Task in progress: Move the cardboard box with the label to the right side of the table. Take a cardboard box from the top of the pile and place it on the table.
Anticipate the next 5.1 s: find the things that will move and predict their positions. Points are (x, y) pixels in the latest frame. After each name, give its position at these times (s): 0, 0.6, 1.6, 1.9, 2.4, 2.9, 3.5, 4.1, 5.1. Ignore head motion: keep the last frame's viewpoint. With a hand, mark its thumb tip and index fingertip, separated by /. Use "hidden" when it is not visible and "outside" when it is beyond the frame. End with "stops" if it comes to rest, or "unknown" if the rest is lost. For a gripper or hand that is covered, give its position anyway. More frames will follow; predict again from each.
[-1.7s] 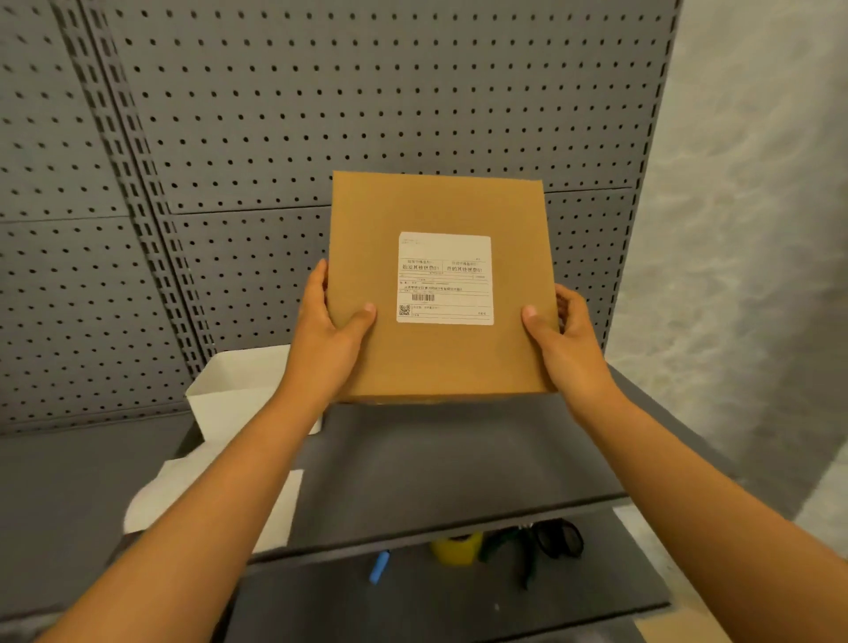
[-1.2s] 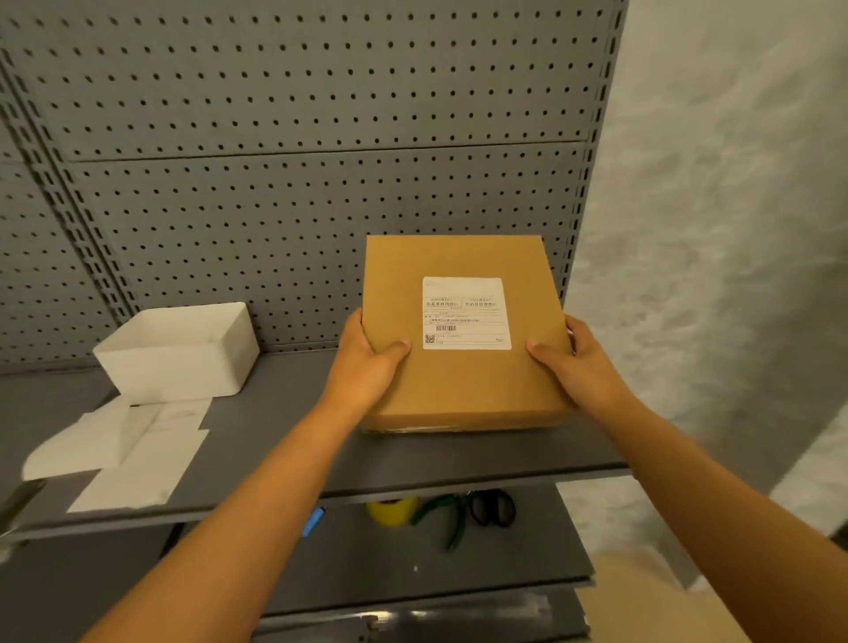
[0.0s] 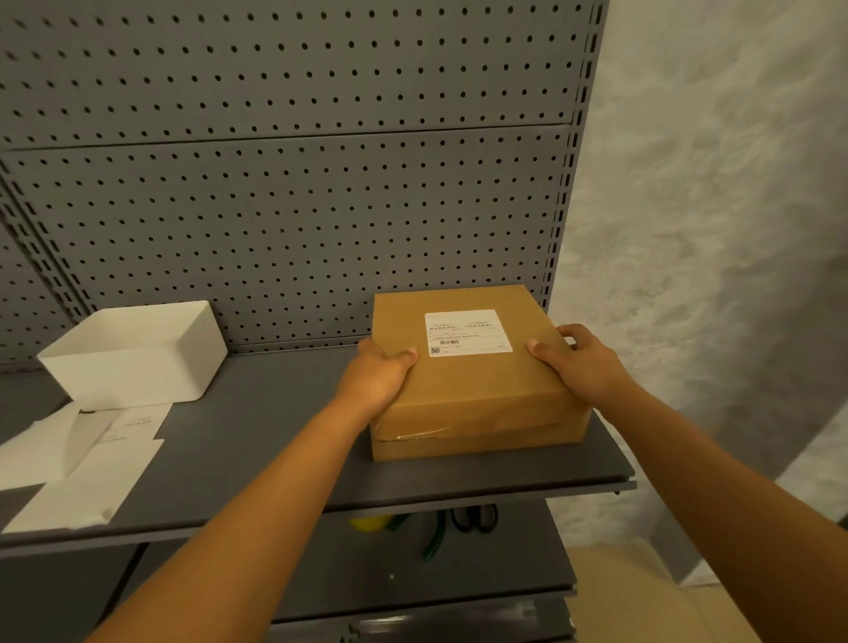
brown cardboard box: (474, 370) (471, 340) stops
left hand: (413, 344)/(385, 341) (311, 303)/(308, 261) outside outside outside outside outside outside outside
right hand: (532, 336)/(555, 327) (375, 311)/(368, 260) outside outside outside outside outside outside outside

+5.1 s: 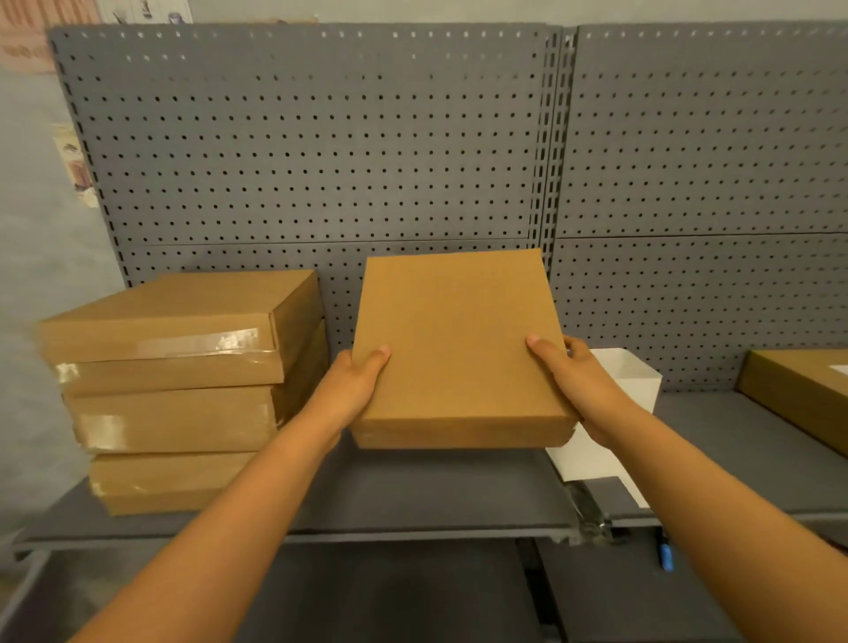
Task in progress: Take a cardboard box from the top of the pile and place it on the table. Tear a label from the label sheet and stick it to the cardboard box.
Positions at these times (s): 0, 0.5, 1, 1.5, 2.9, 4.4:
brown cardboard box: (460, 349) (448, 439) (454, 435) (458, 428) stops
white label backing sheet: (596, 461) (596, 461) (596, 461) (596, 461) (614, 399) (614, 403)
left hand: (386, 340)/(373, 349) (394, 416)/(374, 425) (405, 413)/(381, 412) (428, 398)/(419, 368) (608, 403)/(601, 407) (601, 405)/(591, 405)
right hand: (531, 331)/(545, 334) (501, 412)/(519, 417) (504, 408)/(523, 418) (531, 383)/(541, 374) (636, 375)/(630, 386) (628, 401)/(645, 405)

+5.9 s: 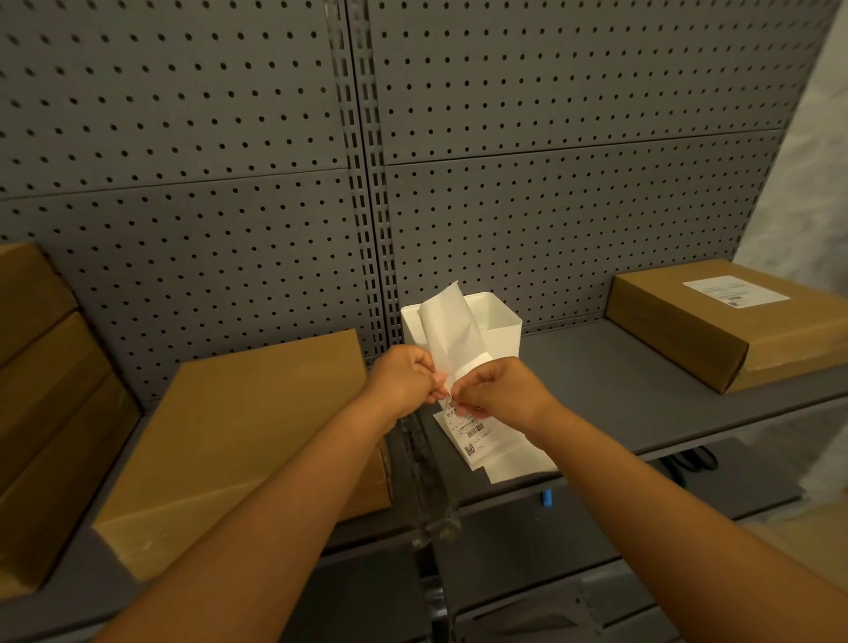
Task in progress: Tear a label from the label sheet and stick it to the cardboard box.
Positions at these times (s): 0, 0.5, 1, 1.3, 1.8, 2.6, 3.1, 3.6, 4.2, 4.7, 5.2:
white label backing sheet: (454, 342) (458, 339) (443, 337) (443, 343) (462, 365) (460, 376) (461, 396) stops
white printed shipping label: hidden hidden (479, 390) (497, 396) (550, 399) (614, 417) (538, 371) (541, 365) (499, 353) (382, 344) (265, 337)
left hand: (439, 377)/(440, 374) (445, 374)/(445, 370) (422, 370)/(417, 364) (417, 369)/(415, 362) (417, 371)/(414, 365) (407, 376)/(407, 361) (544, 377)/(520, 356) (509, 378)/(511, 374) (461, 345)/(459, 346) (345, 339)/(340, 334) (220, 336)/(206, 320)
right hand: (458, 396)/(456, 397) (461, 391)/(460, 395) (488, 388)/(485, 392) (523, 387)/(518, 391) (601, 405)/(595, 412) (632, 364)/(625, 382) (556, 352)/(544, 359) (535, 364)/(524, 374) (529, 365)/(547, 358) (426, 328)/(426, 338) (313, 324)/(309, 331)

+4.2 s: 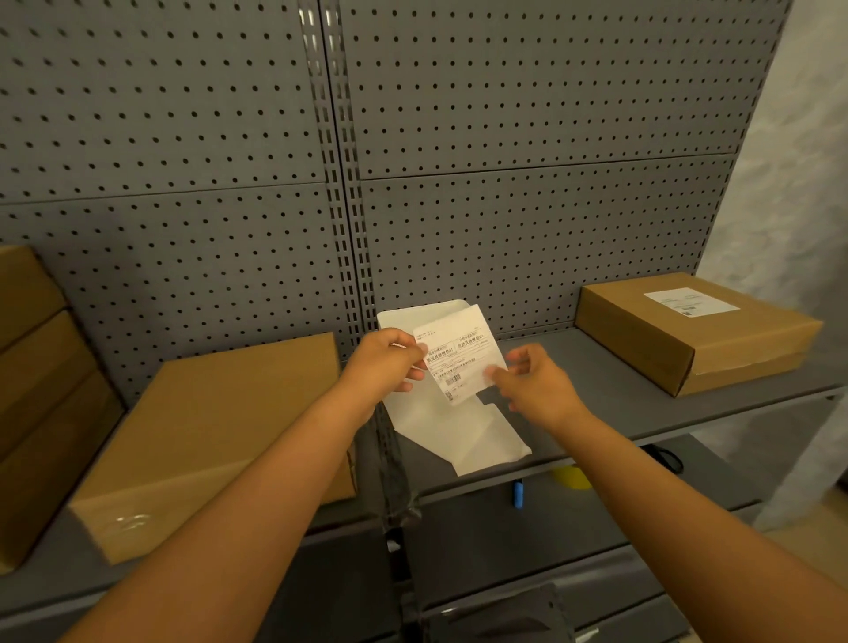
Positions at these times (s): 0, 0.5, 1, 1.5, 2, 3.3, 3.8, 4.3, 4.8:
white printed shipping label: (460, 354) (349, 343) (241, 335) (229, 357) (246, 382) (243, 387) (236, 387) stops
left hand: (424, 345)/(422, 346) (315, 337)/(311, 333) (199, 333)/(187, 318) (183, 355)/(179, 351) (207, 382)/(199, 378) (198, 381)/(213, 389) (214, 396)/(218, 382) (225, 409)/(237, 399) (225, 395)/(233, 370)
right hand: (488, 366)/(506, 360) (391, 329)/(391, 338) (287, 324)/(283, 330) (272, 346)/(277, 359) (289, 370)/(301, 375) (283, 367)/(285, 368) (263, 387)/(262, 384) (249, 405)/(239, 405) (245, 393)/(244, 375)

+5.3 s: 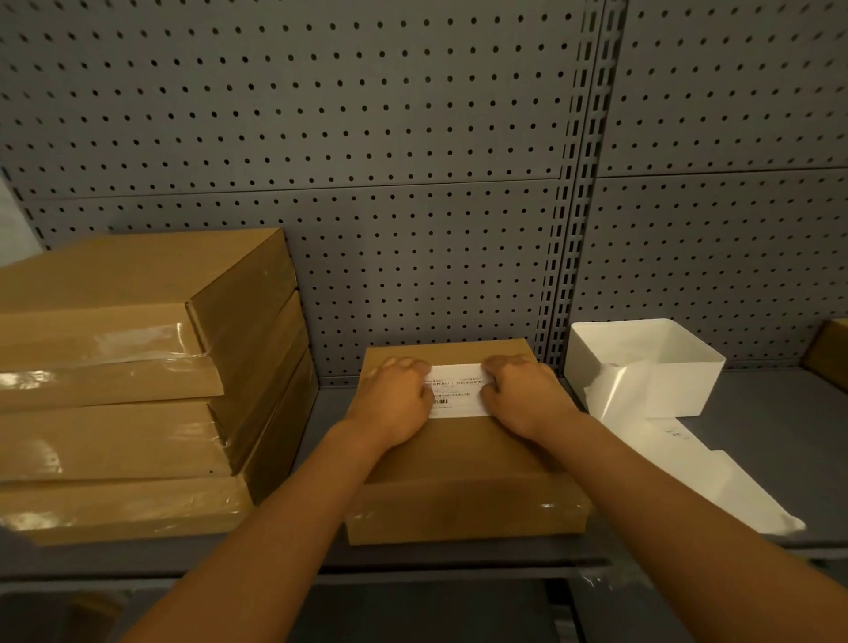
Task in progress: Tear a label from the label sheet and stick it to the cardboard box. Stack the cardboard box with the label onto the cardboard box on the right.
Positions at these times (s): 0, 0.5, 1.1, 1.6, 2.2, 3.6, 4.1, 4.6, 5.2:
brown cardboard box: (462, 440) (462, 440) (462, 440) (462, 440) (462, 440) (462, 440) (461, 441) (477, 350) (616, 266)
white printed shipping label: (457, 390) (445, 393) (453, 391) (455, 393) (458, 395) (453, 391) (458, 393) (477, 315) (614, 237)
left hand: (429, 379)/(429, 359) (437, 382)/(446, 361) (437, 398)/(442, 378) (453, 419)/(446, 401) (458, 426)/(449, 417) (420, 384)/(421, 362) (385, 397)/(376, 410) (399, 341)/(370, 309) (518, 267)/(478, 230)
right hand: (485, 382)/(492, 386) (453, 387)/(447, 381) (472, 392)/(463, 378) (479, 414)/(464, 395) (483, 424)/(468, 407) (481, 386)/(475, 356) (522, 398)/(549, 393) (564, 335)/(595, 304) (719, 268)/(739, 231)

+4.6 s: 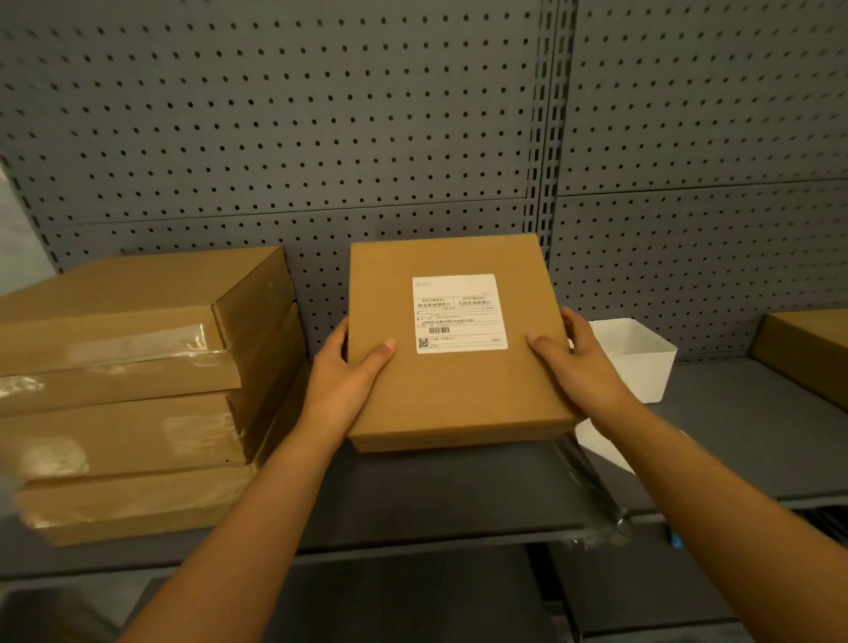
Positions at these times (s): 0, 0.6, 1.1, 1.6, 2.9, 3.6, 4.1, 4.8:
brown cardboard box: (460, 342) (552, 267) (692, 249) (808, 243) outside (847, 332) (826, 331) (826, 331)
white printed shipping label: (458, 313) (546, 244) (688, 230) (824, 217) outside outside outside outside
left hand: (392, 338)/(365, 313) (490, 270)/(456, 241) (679, 255)/(631, 229) (838, 229)/(759, 206) outside outside outside (661, 309)/(638, 270)
right hand: (533, 327)/(558, 302) (651, 265)/(667, 236) (823, 249)/(819, 221) outside outside outside outside (725, 310)/(700, 265)

